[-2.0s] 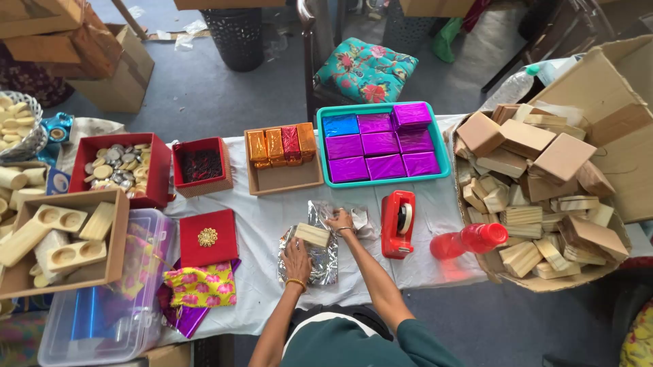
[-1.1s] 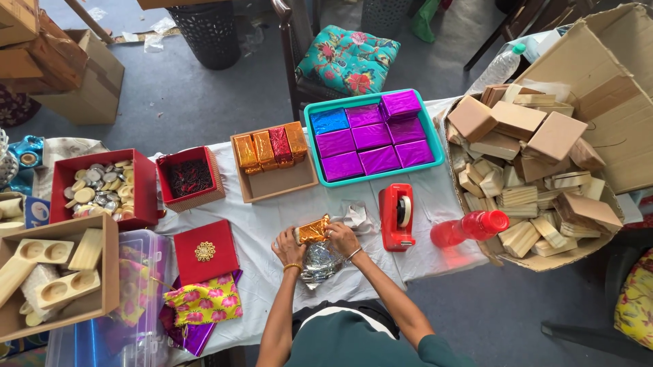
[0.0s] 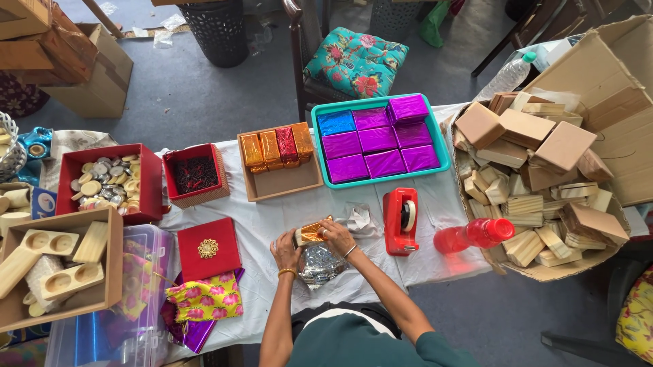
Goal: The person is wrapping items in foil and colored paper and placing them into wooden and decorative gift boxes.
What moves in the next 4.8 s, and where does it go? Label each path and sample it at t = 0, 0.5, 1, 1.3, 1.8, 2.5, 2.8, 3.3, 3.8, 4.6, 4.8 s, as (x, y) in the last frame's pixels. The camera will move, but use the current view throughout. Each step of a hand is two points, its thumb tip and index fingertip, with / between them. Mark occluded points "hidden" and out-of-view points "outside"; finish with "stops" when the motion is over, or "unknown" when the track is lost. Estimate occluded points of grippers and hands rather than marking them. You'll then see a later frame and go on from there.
left hand: (301, 248)/(294, 229) (312, 243)/(296, 220) (311, 246)/(305, 227) (312, 247)/(306, 226) (313, 244)/(305, 225) (314, 247)/(309, 227) (313, 248)/(309, 229) (314, 243)/(311, 225) (318, 243)/(310, 223) (310, 247)/(305, 228) (310, 244)/(305, 225)
right hand: (324, 237)/(319, 231) (321, 241)/(317, 222) (318, 245)/(314, 224) (321, 246)/(313, 227) (317, 234)/(313, 225) (410, 236)/(415, 238) (406, 239)/(410, 242) (409, 242)/(408, 245) (404, 250)/(401, 253) (397, 267)/(404, 261) (382, 265)/(387, 264)

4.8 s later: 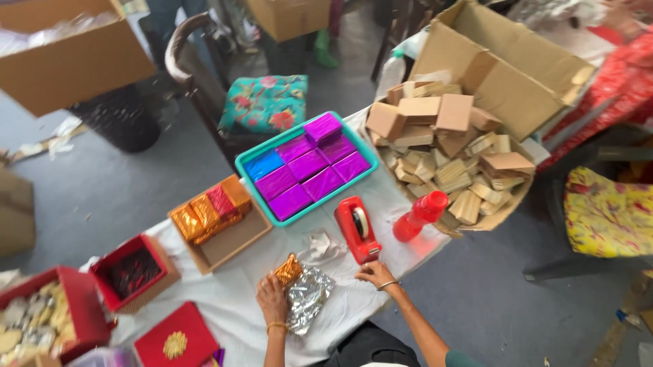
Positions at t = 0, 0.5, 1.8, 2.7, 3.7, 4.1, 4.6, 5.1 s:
small wooden block: hidden hidden hidden hidden (276, 282) (273, 281) (275, 274) (277, 268)
orange and silver foil sheet: (304, 291) (295, 291) (293, 287) (299, 292) (295, 294) (288, 295) (283, 288) (285, 281)
left hand: (282, 287)/(270, 271) (282, 283)/(266, 267) (280, 284)/(266, 267) (284, 286)/(271, 269) (289, 300)/(258, 290) (290, 303)/(250, 295) (279, 301)/(244, 298) (279, 295)/(253, 296)
right hand: (357, 277)/(361, 274) (291, 266)/(295, 254) (284, 278)/(297, 271) (286, 281)/(302, 273) (289, 280)/(279, 264) (288, 283)/(275, 265) (285, 275)/(279, 258) (286, 273)/(281, 260)

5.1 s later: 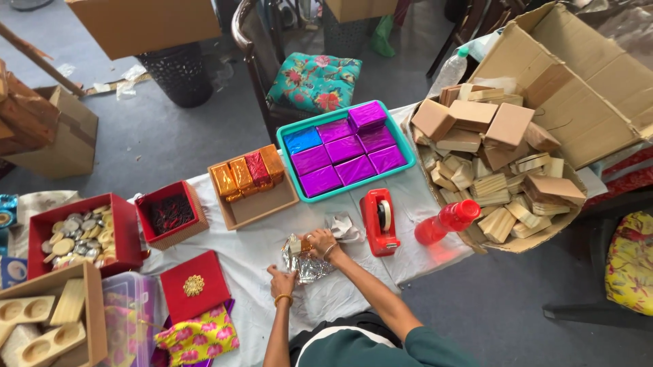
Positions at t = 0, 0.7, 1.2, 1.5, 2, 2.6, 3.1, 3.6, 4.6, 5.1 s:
left hand: (297, 270)/(273, 266) (290, 243)/(284, 240) (279, 246)/(276, 245) (275, 243)/(274, 242) (295, 255)/(267, 257) (309, 279)/(273, 257) (313, 282)/(274, 259) (311, 285)/(272, 261) (311, 266)/(302, 251) (317, 274)/(292, 251)
right hand: (308, 252)/(306, 238) (312, 250)/(308, 237) (310, 250)/(307, 236) (310, 254)/(307, 240) (315, 254)/(311, 241) (315, 252)/(311, 245) (315, 262)/(314, 252) (322, 268)/(310, 247) (315, 268)/(308, 246) (322, 269)/(315, 251)

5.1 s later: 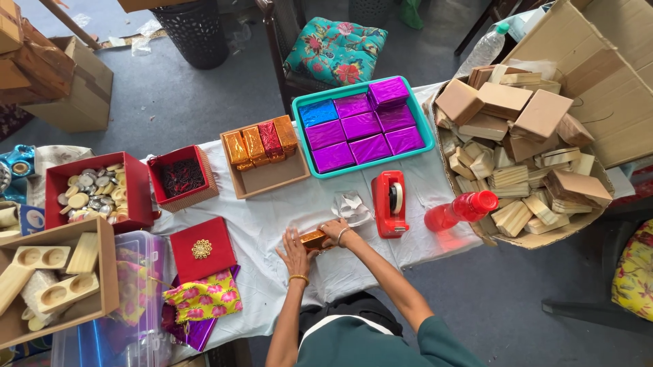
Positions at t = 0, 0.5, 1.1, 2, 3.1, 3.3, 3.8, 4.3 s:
orange and silver foil sheet: (312, 240) (309, 246) (320, 242) (321, 248) (329, 233) (325, 228) (312, 202) (300, 209)
left hand: (318, 251)/(294, 227) (313, 254)/(280, 240) (318, 251)/(313, 230) (320, 252)/(319, 237) (324, 233)/(331, 222) (319, 228)/(326, 216) (304, 214)/(296, 206) (306, 210)/(302, 205)
right hand: (323, 247)/(317, 228) (323, 250)/(318, 232) (322, 249)/(322, 234) (329, 259)/(322, 246) (331, 228)/(328, 238) (329, 224)/(326, 235) (314, 202)/(313, 203) (313, 212)/(310, 211)

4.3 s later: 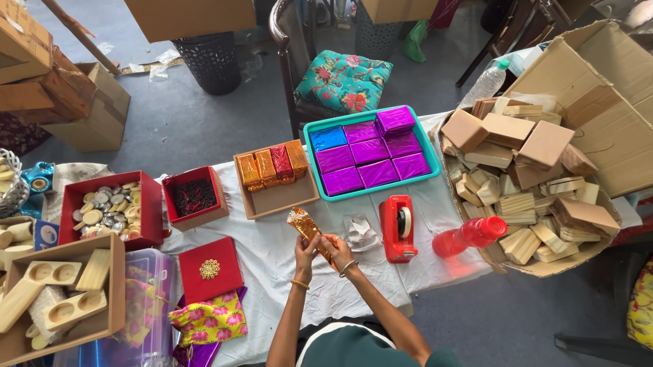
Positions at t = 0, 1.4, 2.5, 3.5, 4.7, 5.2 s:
orange and silver foil sheet: (311, 233) (309, 246) (307, 244) (309, 250) (312, 254) (314, 254)
left hand: (317, 235)/(313, 230) (304, 230)/(308, 229) (305, 231)/(306, 230) (305, 235)/(310, 234) (310, 239)/(316, 239) (313, 239)/(318, 239)
right hand: (324, 238)/(320, 236) (315, 254)/(320, 240) (317, 245)/(316, 243) (408, 244)/(412, 247) (407, 263)/(408, 267) (407, 260)/(411, 263)

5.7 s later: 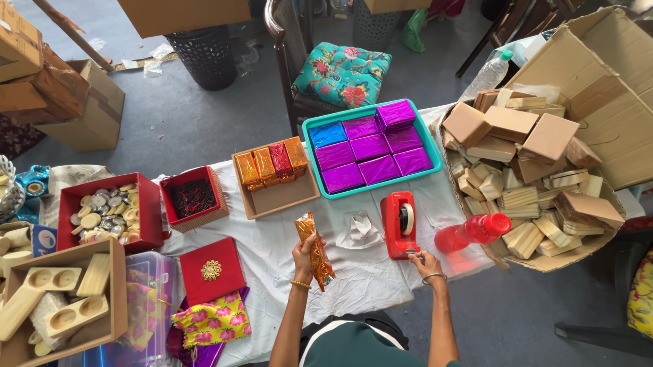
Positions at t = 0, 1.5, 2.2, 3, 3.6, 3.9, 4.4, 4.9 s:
orange and silver foil sheet: (314, 251) (304, 235) (322, 242) (317, 242) (317, 241) (316, 243) (322, 247) (320, 250)
left hand: (312, 235)/(318, 234) (312, 231)/(296, 226) (328, 237)/(323, 227) (317, 238)/(323, 226) (313, 238)/(303, 222) (316, 242)/(310, 229) (325, 252)/(320, 242) (323, 250)/(321, 244)
right hand: (409, 254)/(413, 256) (321, 241)/(333, 224) (331, 246)/(335, 233) (326, 242)/(318, 233) (320, 241)/(323, 228) (319, 244)/(320, 229) (328, 235)/(330, 229) (325, 252)/(324, 234)

